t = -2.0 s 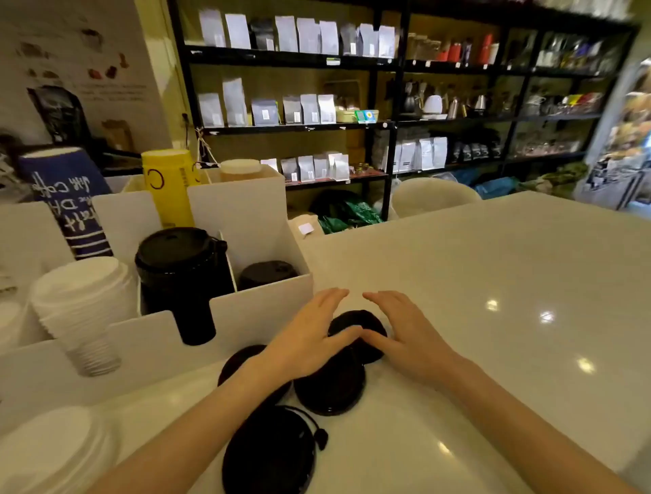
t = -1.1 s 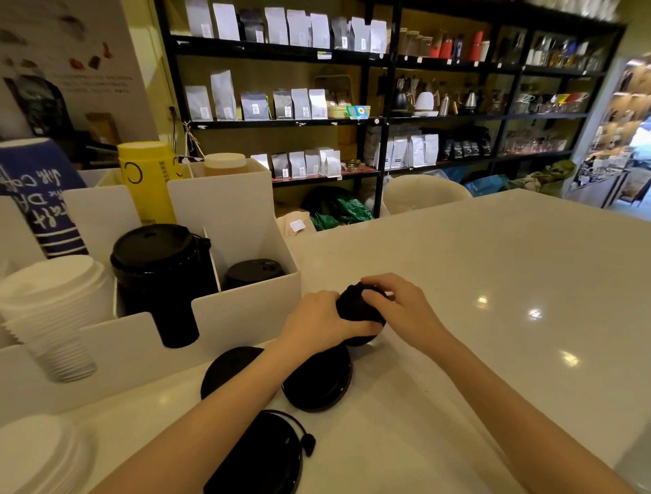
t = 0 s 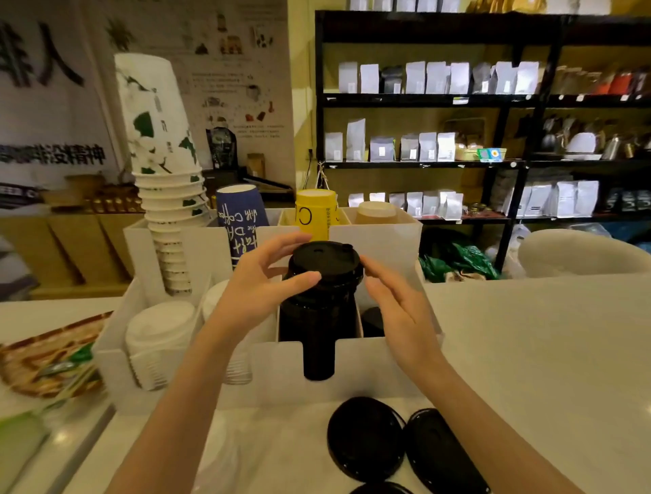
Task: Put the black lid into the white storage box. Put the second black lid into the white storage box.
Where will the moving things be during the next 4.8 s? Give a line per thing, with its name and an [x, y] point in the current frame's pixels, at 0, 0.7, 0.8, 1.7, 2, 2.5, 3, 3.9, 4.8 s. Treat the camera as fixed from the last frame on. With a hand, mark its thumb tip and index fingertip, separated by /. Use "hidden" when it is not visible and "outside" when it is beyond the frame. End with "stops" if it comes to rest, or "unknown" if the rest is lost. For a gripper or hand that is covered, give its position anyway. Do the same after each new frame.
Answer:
black cup lid: [324, 265] [315, 280] [315, 280] [316, 283] [316, 283] [316, 283] [316, 283] hidden hidden
black cup lid: [442, 450] [442, 450] [442, 450] [442, 450] [449, 448] [461, 437] [414, 330] [316, 274] [318, 277]
left hand: [323, 276]/[318, 234] [329, 298]/[319, 258] [329, 296]/[318, 259] [423, 345]/[417, 289] [491, 473]/[468, 391] [494, 493]/[463, 406] [433, 374]/[416, 305] [316, 295]/[307, 259] [330, 297]/[314, 262]
right hand: [367, 276]/[356, 249] [344, 301]/[341, 272] [341, 305]/[342, 272] [456, 440]/[451, 396] [456, 441]/[451, 409] [491, 412]/[471, 405] [461, 290]/[431, 293] [353, 278]/[340, 259] [360, 316]/[367, 270]

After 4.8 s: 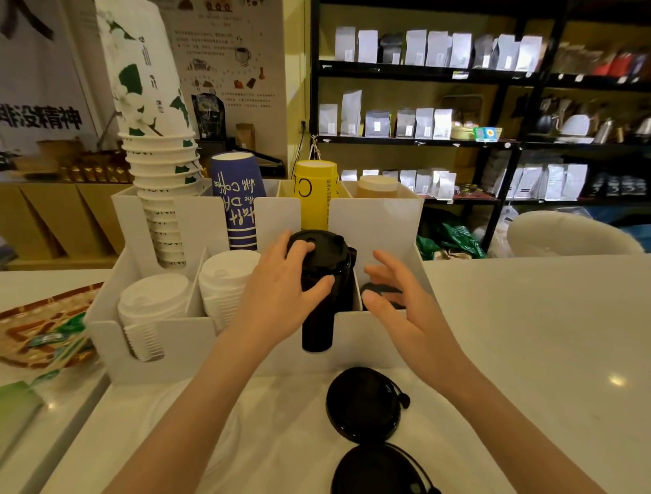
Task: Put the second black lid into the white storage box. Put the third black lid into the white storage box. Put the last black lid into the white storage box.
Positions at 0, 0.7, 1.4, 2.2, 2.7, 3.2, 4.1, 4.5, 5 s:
black cup lid: [363, 404] [365, 409] [357, 369] [318, 243] [316, 246] [316, 245] [316, 245] [316, 245] hidden
black cup lid: [377, 474] [377, 474] [377, 474] [377, 474] [377, 474] [377, 474] outside [369, 419] [337, 254]
left hand: [331, 271]/[315, 235] [357, 407]/[358, 360] [349, 402]/[337, 341] [312, 258]/[301, 231] [314, 262]/[299, 231] [313, 264]/[295, 224] outside/[383, 442] outside/[385, 382] [362, 285]/[340, 221]
right hand: [364, 289]/[371, 244] [375, 402]/[373, 380] [381, 362]/[371, 328] [358, 237]/[354, 212] [349, 253]/[344, 228] [364, 344]/[377, 281] outside/[387, 464] [397, 403]/[374, 382] [391, 233]/[375, 211]

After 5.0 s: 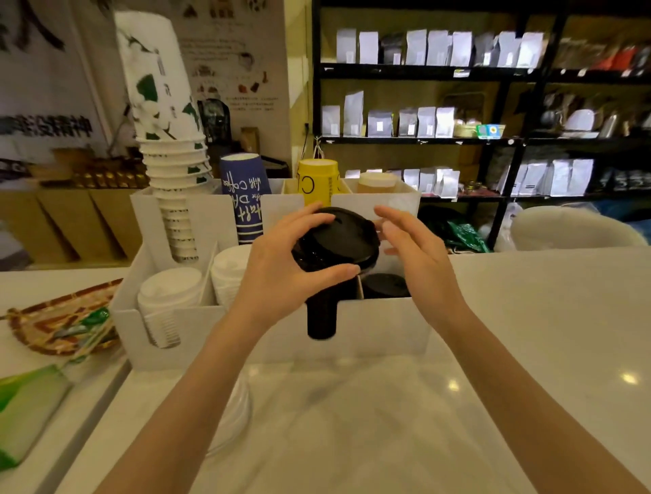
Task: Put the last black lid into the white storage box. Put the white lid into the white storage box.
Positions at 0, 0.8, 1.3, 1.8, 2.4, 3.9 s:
black cup lid: [337, 241] [319, 235] stops
small stack of white lids: [233, 413] [233, 413] [233, 413] [233, 413] [183, 390] [156, 273]
left hand: [359, 269]/[339, 211] [327, 255]/[313, 219] [325, 255]/[310, 220] [239, 331]/[229, 289] [220, 417]/[185, 344] [154, 276]/[164, 262]
right hand: [386, 221]/[372, 202] [356, 232]/[350, 212] [320, 277]/[314, 256] [224, 371]/[225, 342] [216, 357]/[209, 341] [192, 258]/[183, 254]

